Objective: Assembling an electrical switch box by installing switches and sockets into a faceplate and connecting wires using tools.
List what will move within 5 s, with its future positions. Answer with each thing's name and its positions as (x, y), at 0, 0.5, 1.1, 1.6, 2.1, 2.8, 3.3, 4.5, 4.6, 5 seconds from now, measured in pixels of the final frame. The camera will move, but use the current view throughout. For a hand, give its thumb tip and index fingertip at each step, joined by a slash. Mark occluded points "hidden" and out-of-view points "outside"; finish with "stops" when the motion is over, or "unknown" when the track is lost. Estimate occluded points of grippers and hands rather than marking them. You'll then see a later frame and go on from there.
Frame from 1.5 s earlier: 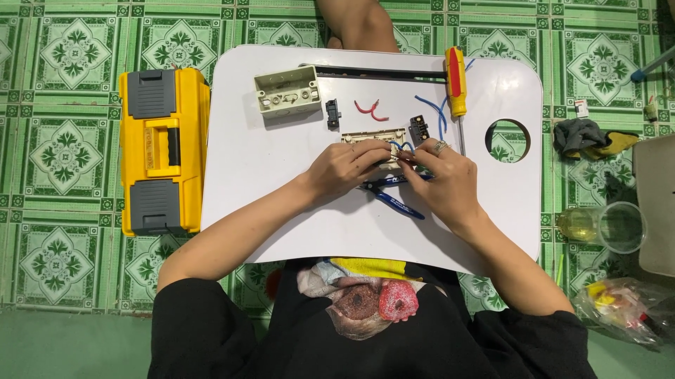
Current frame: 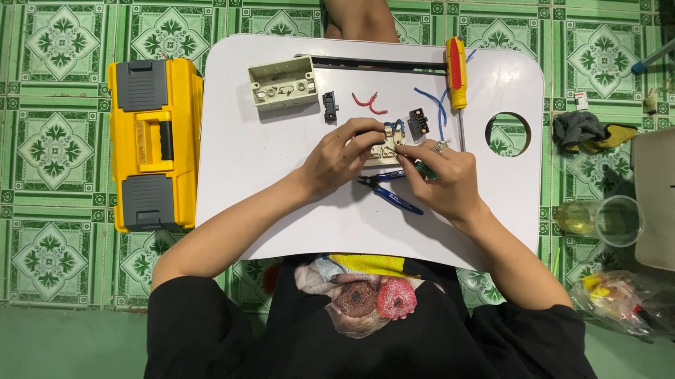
short blue wire: (395, 125) (398, 132) (401, 135) (403, 137) (403, 141) (402, 141) (393, 127) (401, 149) (402, 150) (393, 135)
left hand: (376, 139)/(386, 135) (374, 143)/(390, 139) (375, 145)/(391, 141) (377, 146)/(394, 142) (380, 154)/(397, 148) (380, 156)/(397, 146) (374, 140)/(384, 132) (389, 160)/(395, 152) (389, 160)/(395, 150) (379, 151)/(386, 138)

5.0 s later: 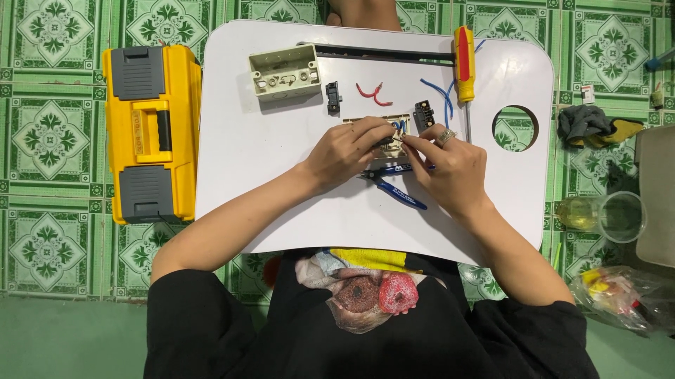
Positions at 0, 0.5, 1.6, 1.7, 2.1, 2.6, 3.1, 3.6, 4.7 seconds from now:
black switch module: hidden hidden hidden hidden (386, 144) (377, 132) (368, 120) (358, 107) (357, 112)
short blue wire: (399, 126) (399, 126) (402, 128) (402, 127) (402, 124) (408, 148) (386, 116) (361, 80) (373, 89)
left hand: (384, 143)/(392, 129) (385, 144)/(394, 130) (385, 142)/(396, 132) (385, 143)/(396, 133) (387, 144)/(398, 132) (391, 155)/(411, 151) (387, 142)/(404, 134) (366, 113)/(365, 82) (363, 119)/(374, 115)
right hand: (410, 142)/(408, 142) (411, 143)/(407, 141) (411, 146)/(406, 143) (411, 145)/(406, 144) (407, 151)/(405, 145) (411, 164)/(412, 166) (404, 182)/(416, 170) (402, 190)/(412, 191) (410, 148)/(399, 137)

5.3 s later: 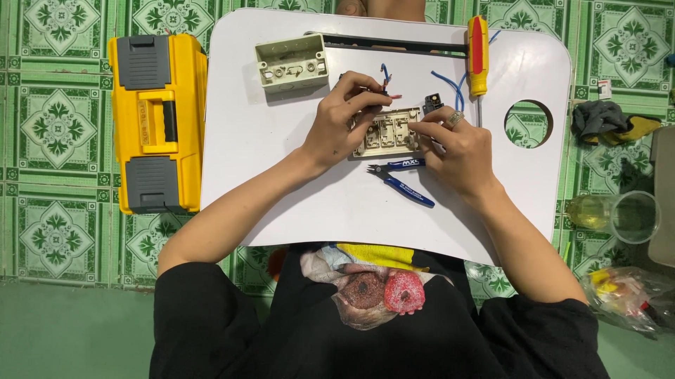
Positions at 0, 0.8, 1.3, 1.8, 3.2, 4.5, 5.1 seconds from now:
black switch module: (369, 103) (358, 95) (351, 95) (356, 95) hidden (379, 121) (382, 137)
short blue wire: (385, 74) (359, 61) (350, 52) (353, 55) (388, 84) (390, 100) (392, 119)
left hand: (377, 103)/(393, 99) (361, 100)/(373, 83) (354, 100)/(365, 82) (357, 102)/(368, 82) (376, 135)/(387, 130) (387, 124)/(383, 115) (389, 135)/(384, 126)
right hand: (424, 129)/(414, 128) (391, 124)/(397, 120) (389, 120)/(396, 121) (391, 120)/(395, 120) (288, 159)/(313, 162) (422, 109)/(419, 101) (402, 126)/(399, 125)

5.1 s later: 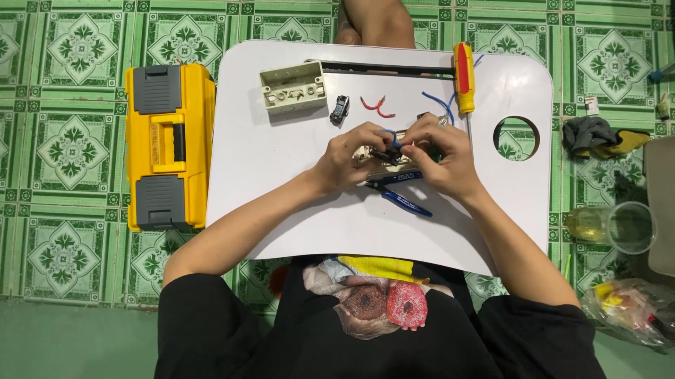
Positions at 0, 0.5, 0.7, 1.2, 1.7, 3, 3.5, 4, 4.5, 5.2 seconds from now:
black switch module: (384, 155) (388, 146) (373, 126) (350, 118) (353, 129) (367, 130) stops
black switch module: (339, 109) (339, 109) (339, 109) (339, 109) (339, 109) (339, 109) (343, 110) (347, 110) (346, 113) (367, 114)
short blue wire: (392, 138) (414, 109) (411, 108) (399, 115) (407, 109) (413, 128) (433, 134) (447, 154) (438, 160) (438, 160)
left hand: (390, 154)/(385, 145) (388, 153)/(398, 132) (379, 131)/(390, 112) (347, 118)/(363, 104) (349, 137)/(359, 120) (364, 134)/(379, 127) (363, 114)/(370, 113) (345, 110)/(344, 106) (339, 111)/(341, 110) (361, 112)/(373, 104)
right hand: (402, 145)/(399, 144) (428, 127)/(424, 124) (423, 126)/(421, 119) (418, 130)/(415, 123) (424, 127)/(421, 117) (442, 122)/(436, 113) (449, 123)/(445, 113) (467, 143)/(458, 131) (456, 140)/(455, 127) (441, 147)/(437, 137)

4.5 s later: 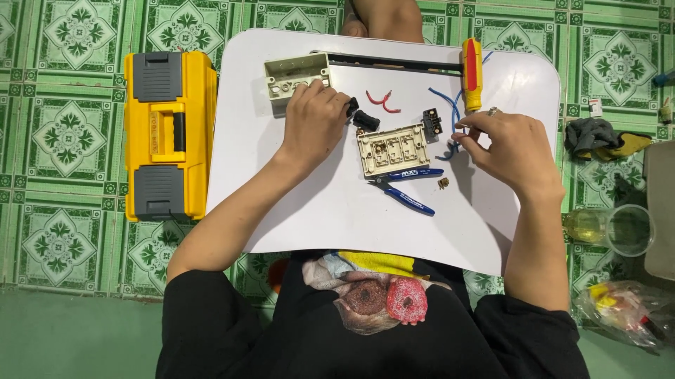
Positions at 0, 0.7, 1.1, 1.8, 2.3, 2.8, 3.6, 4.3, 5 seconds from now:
green-handled screwdriver: hidden hidden hidden hidden (478, 123) (459, 135) (442, 152) (432, 149) (431, 148)
black switch module: (351, 105) (375, 107) (393, 132) (391, 134) (393, 130) (396, 133) (395, 128) (393, 126) (394, 122)
left hand: (343, 103)/(345, 102) (366, 105)/(379, 96) (388, 131)/(389, 124) (382, 143)/(392, 122) (386, 145)/(391, 123) (387, 139)/(390, 126) (384, 134)/(388, 137) (384, 131)/(385, 136) (382, 127)/(387, 134)
right hand: (461, 136)/(460, 124) (446, 144)/(441, 133) (443, 142)/(442, 130) (459, 131)/(444, 113) (449, 135)/(486, 89) (439, 142)/(464, 117) (422, 148)/(448, 143) (423, 148)/(441, 128) (431, 148)/(439, 135)

